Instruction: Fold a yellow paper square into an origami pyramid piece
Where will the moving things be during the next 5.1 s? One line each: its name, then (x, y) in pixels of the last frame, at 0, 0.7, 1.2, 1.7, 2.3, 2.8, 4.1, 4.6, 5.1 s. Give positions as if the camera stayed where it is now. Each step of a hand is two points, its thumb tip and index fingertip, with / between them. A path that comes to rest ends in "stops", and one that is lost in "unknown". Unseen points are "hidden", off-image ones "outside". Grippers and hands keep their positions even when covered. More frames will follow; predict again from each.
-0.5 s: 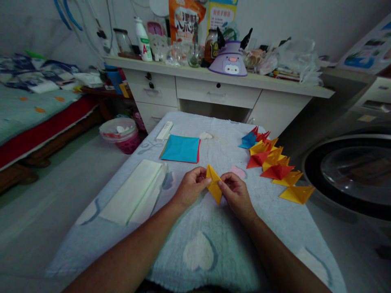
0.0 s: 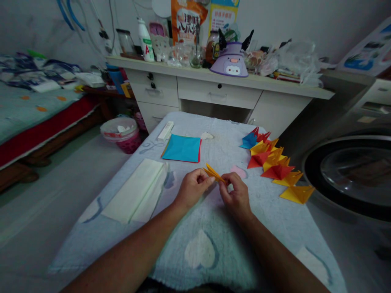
folded yellow origami paper: (214, 173) (213, 182) (213, 186) (212, 190) (210, 181) (209, 180) (210, 180) (210, 187) (212, 191)
left hand: (213, 178)/(207, 183) (210, 178)/(209, 176) (207, 180)/(207, 176) (206, 183)/(210, 182) (200, 187)/(206, 185) (202, 182)/(201, 184) (205, 181)/(206, 174) (206, 185)/(208, 172) (210, 185)/(209, 187)
right hand: (221, 182)/(219, 182) (222, 181)/(223, 178) (223, 183)/(219, 181) (219, 190)/(213, 184) (216, 185)/(215, 186) (215, 183)/(217, 185) (222, 182)/(218, 181) (215, 189)/(215, 188) (218, 183)/(218, 182)

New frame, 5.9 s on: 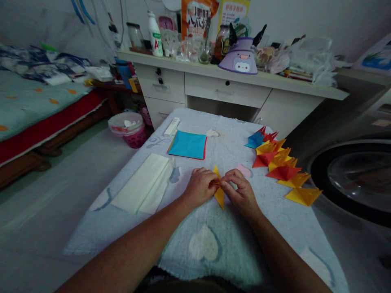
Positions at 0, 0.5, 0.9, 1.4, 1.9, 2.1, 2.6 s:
folded yellow origami paper: (219, 191) (220, 187) (220, 185) (220, 185) (221, 181) stops
left hand: (218, 184)/(216, 186) (218, 182)/(219, 181) (217, 177)/(217, 176) (214, 181)/(218, 173) (204, 174)/(202, 161) (191, 157)/(192, 153) (211, 175)/(216, 165)
right hand: (222, 183)/(220, 182) (224, 180)/(222, 180) (225, 179)/(226, 174) (219, 180)/(221, 183) (228, 180)/(228, 186) (231, 182)/(229, 187) (232, 181)/(227, 180)

